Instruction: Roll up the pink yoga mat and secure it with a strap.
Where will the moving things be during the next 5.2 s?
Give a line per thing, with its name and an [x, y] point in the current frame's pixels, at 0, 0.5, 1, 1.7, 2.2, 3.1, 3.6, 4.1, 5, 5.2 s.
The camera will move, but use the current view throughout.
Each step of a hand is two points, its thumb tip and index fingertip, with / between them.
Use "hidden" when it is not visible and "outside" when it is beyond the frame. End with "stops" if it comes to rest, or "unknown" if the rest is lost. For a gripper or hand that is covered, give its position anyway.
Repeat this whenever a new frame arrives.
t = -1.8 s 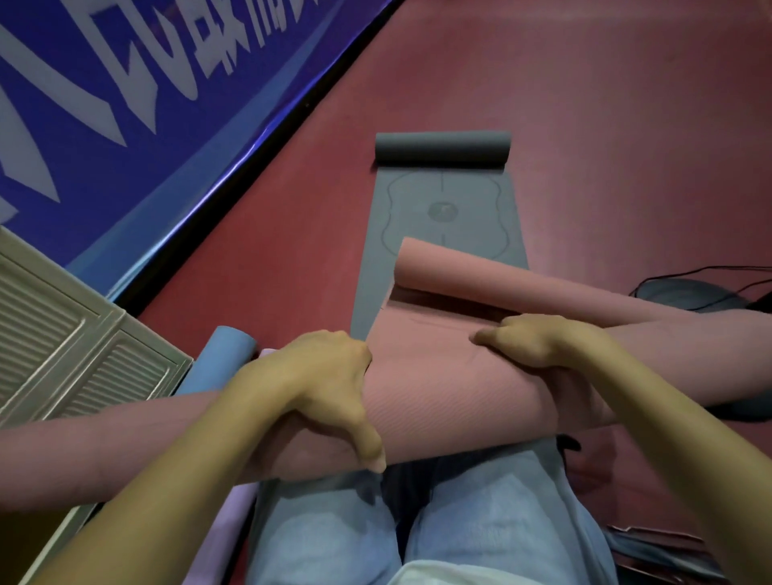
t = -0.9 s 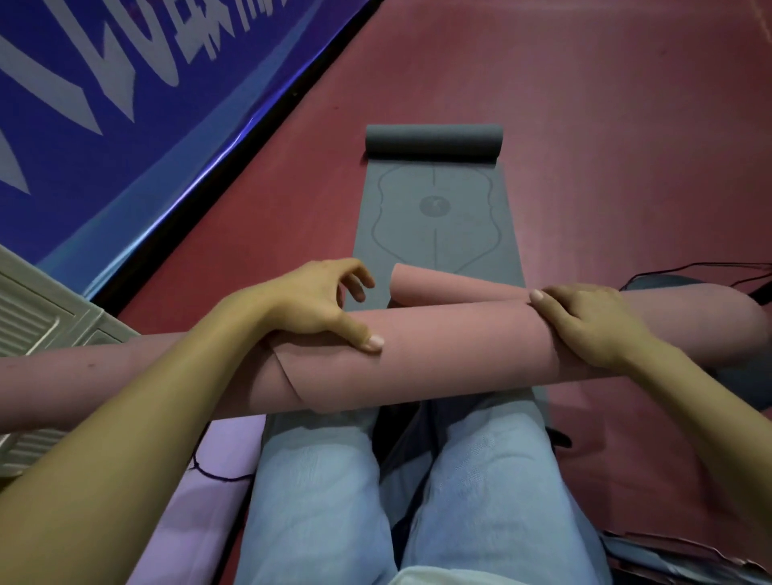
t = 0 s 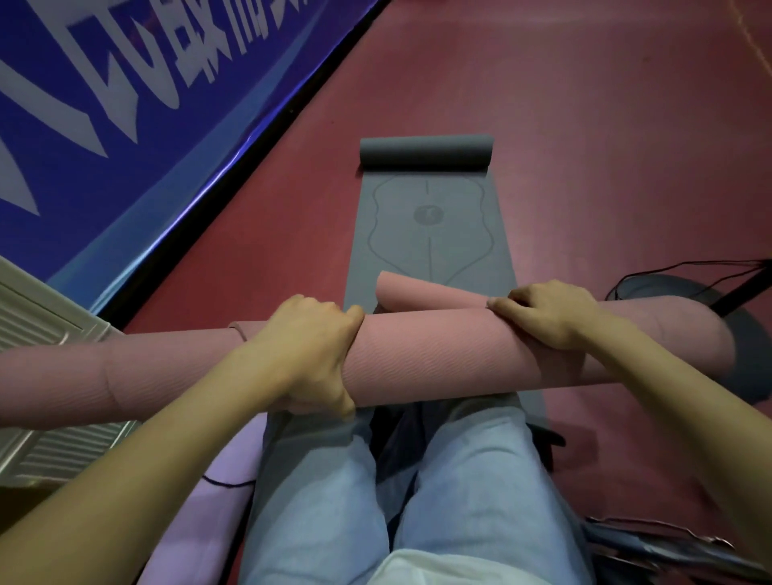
pink yoga mat: [398, 356] [409, 402] [387, 389] [405, 358] [406, 360] [428, 430] [402, 382] [402, 362] [377, 361] [378, 334]
left hand: [353, 408]/[345, 336] [334, 479]/[337, 388] [349, 445]/[349, 374] [346, 369]/[351, 325] [372, 437]/[371, 303] [342, 526]/[323, 434] [340, 386]/[353, 329] [389, 449]/[353, 315] [375, 330]/[362, 270] [410, 313]/[398, 307]
right hand: [491, 298]/[512, 314] [475, 347]/[494, 345] [498, 345]/[521, 315] [549, 300]/[590, 293] [534, 300]/[565, 299] [510, 332]/[526, 318] [508, 303]/[519, 311] [494, 289]/[501, 311] [449, 450]/[436, 319] [450, 384]/[437, 290]

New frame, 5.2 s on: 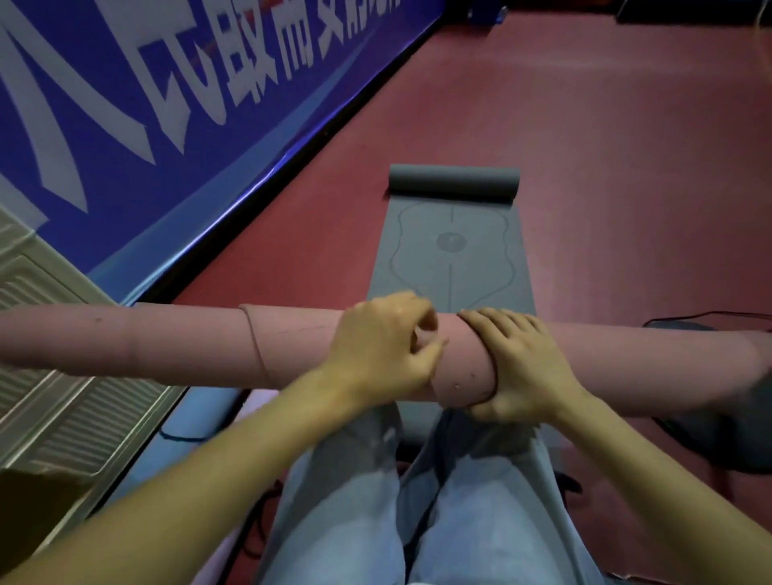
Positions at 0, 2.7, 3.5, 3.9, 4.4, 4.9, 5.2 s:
pink yoga mat: [404, 356] [415, 244] [432, 250] [413, 273] [413, 278] [415, 298] [409, 278]
left hand: [440, 338]/[429, 331] [398, 315]/[399, 301] [358, 310]/[358, 322] [361, 315]/[360, 322] [373, 309]/[371, 327] [383, 311]/[381, 330] [360, 302]/[365, 309]
right hand: [472, 413]/[465, 318] [358, 133]/[388, 85] [411, 112]/[417, 64] [368, 173]/[380, 137] [392, 187]/[410, 116] [396, 260]/[401, 168] [412, 218]/[408, 135]

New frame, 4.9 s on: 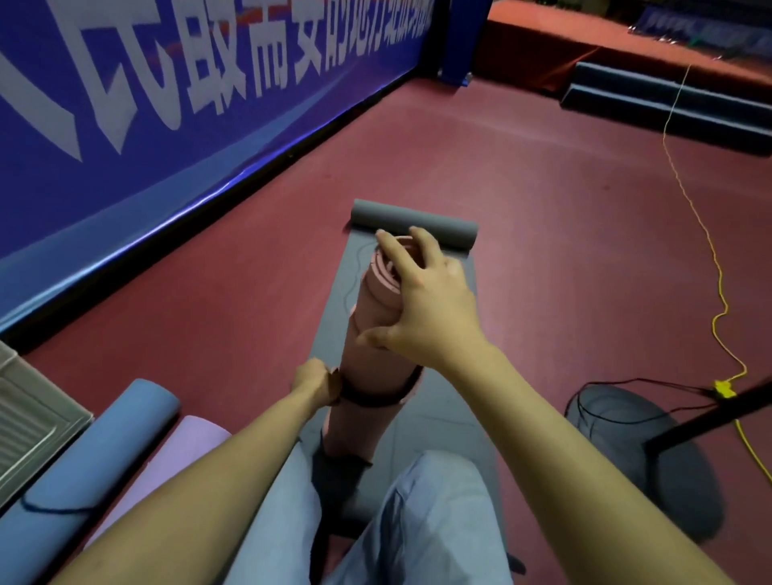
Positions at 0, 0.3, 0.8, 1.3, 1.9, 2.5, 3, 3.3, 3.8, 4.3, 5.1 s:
pink yoga mat: [376, 368] [372, 345] [360, 368] [374, 359] [356, 378] [368, 363] [370, 355] [369, 348] [371, 365] [351, 352] [360, 367]
left hand: [336, 371]/[331, 393] [310, 359]/[316, 367] [315, 361]/[313, 373] [320, 353]/[324, 373] [331, 354]/[327, 367] [317, 347]/[316, 373] [334, 348]/[329, 382] [333, 336]/[315, 372] [330, 333]/[333, 364] [308, 328]/[309, 361] [320, 323]/[298, 353]
right hand: [364, 333]/[380, 231] [388, 291]/[393, 198] [354, 328]/[355, 238] [376, 324]/[375, 233] [351, 355]/[362, 258] [383, 313]/[399, 282] [373, 347]/[392, 324] [362, 302]/[389, 286] [357, 320]/[382, 304] [323, 300]/[354, 254] [354, 324]/[395, 313]

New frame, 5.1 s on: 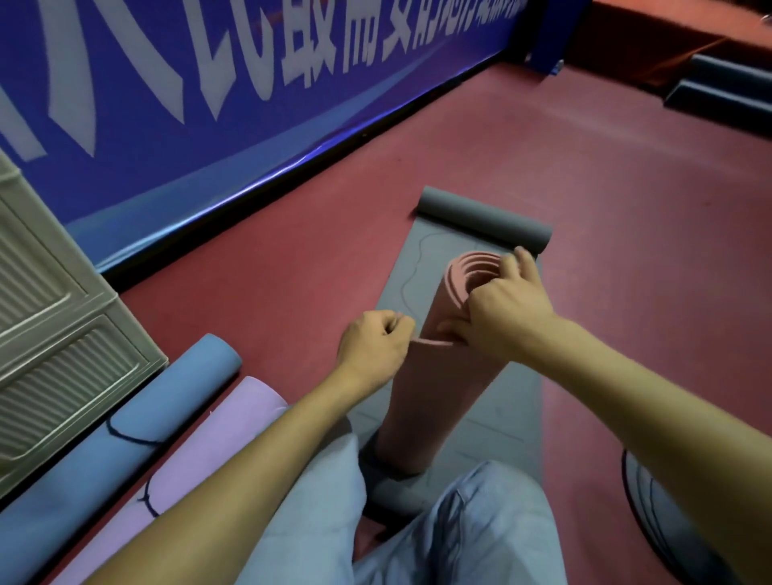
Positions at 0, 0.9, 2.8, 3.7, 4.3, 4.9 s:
pink yoga mat: [440, 368] [473, 417] [234, 345] [420, 401] [441, 423] [435, 422]
black elastic strap: hidden hidden [217, 559] [406, 363] [451, 412] [415, 353]
left hand: [405, 316]/[381, 343] [439, 349]/[436, 374] [193, 548]/[207, 562] [386, 411]/[399, 373] [411, 470]/[423, 426] [423, 465]/[421, 431]
right hand: [439, 322]/[482, 316] [453, 373]/[467, 412] [196, 384]/[206, 375] [414, 415]/[409, 381] [500, 406]/[501, 415] [460, 360]/[473, 374]

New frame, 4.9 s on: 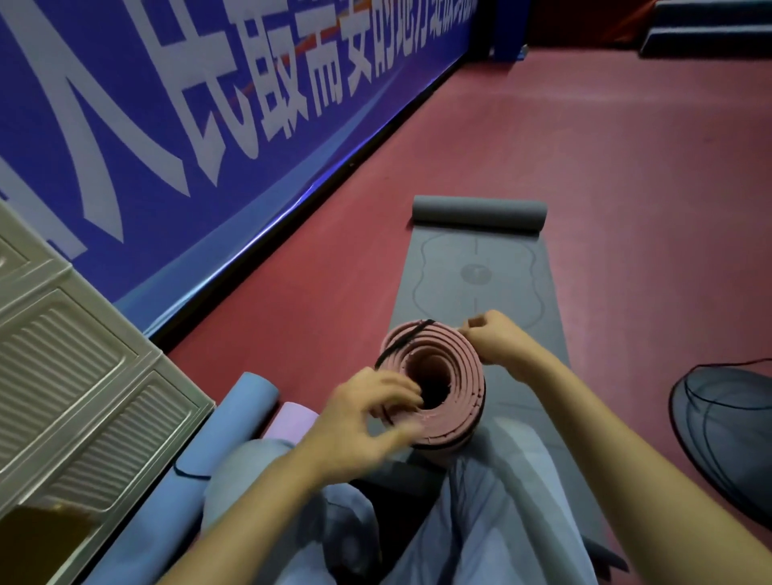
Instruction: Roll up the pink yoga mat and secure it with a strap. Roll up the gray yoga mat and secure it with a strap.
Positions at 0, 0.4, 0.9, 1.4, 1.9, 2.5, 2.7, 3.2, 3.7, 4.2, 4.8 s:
pink yoga mat: [434, 388] [433, 387] [422, 374] [442, 390] [477, 384] [468, 325] [441, 274] [200, 431] [185, 449] stops
gray yoga mat: [476, 302] [476, 302] [476, 302] [476, 302] [476, 302] [476, 302] [476, 302] [476, 302] [476, 302] [476, 302] [474, 339]
black elastic strap: [408, 335] [405, 328] [421, 388] [443, 406] [458, 418] [459, 377] [416, 352] [322, 418] [231, 483] stops
left hand: [421, 418]/[417, 394] [369, 344]/[364, 373] [354, 328]/[359, 342] [393, 366]/[398, 368] [415, 392]/[411, 399] [458, 380]/[432, 329] [431, 361]/[371, 264] [254, 441]/[214, 390] [404, 367]/[379, 363] [443, 455]/[442, 436] [447, 487]/[439, 475]
right hand: [450, 334]/[464, 343] [455, 334]/[467, 357] [452, 337]/[462, 348] [485, 370]/[490, 389] [505, 400]/[504, 405] [479, 389]/[479, 370] [426, 366]/[431, 351] [411, 440]/[403, 400] [492, 417]/[500, 404] [519, 420]/[528, 427] [520, 410]/[529, 420]

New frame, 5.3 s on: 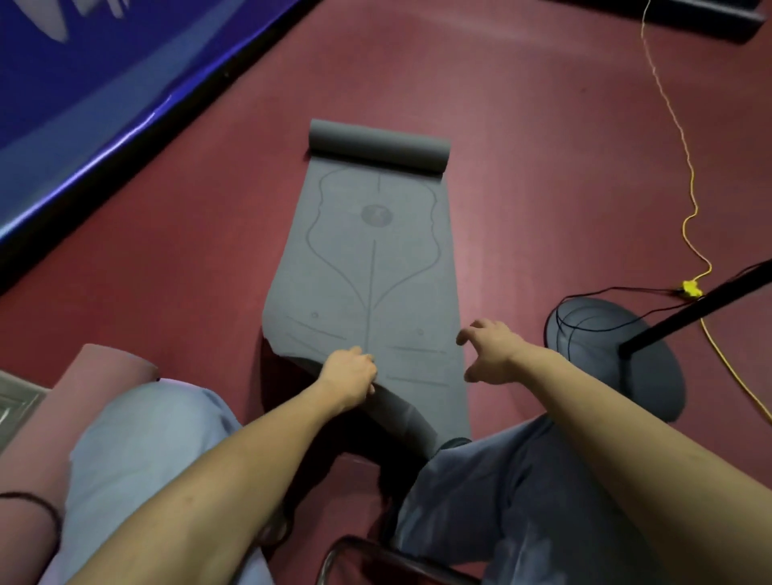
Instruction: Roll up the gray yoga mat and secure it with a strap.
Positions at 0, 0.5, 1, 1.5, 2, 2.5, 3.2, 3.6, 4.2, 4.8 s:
gray yoga mat: [372, 271] [377, 243] [422, 264] [416, 355] [412, 373] [417, 375] [417, 371] [413, 371] [417, 386] [416, 389]
left hand: [372, 382]/[361, 371] [328, 291]/[301, 300] [256, 340]/[227, 338] [251, 517]/[234, 464] [282, 550]/[256, 569] [297, 514]/[280, 518] [315, 530]/[282, 525] [315, 532]/[285, 534] [316, 567]/[273, 578] [321, 530]/[282, 543]
right hand: [466, 375]/[459, 338] [434, 384]/[430, 319] [519, 366]/[525, 348] [562, 534]/[542, 514] outside/[549, 579] [555, 564]/[537, 532] [528, 538]/[518, 524] [523, 537]/[515, 535] [529, 574]/[520, 573] [517, 581]/outside

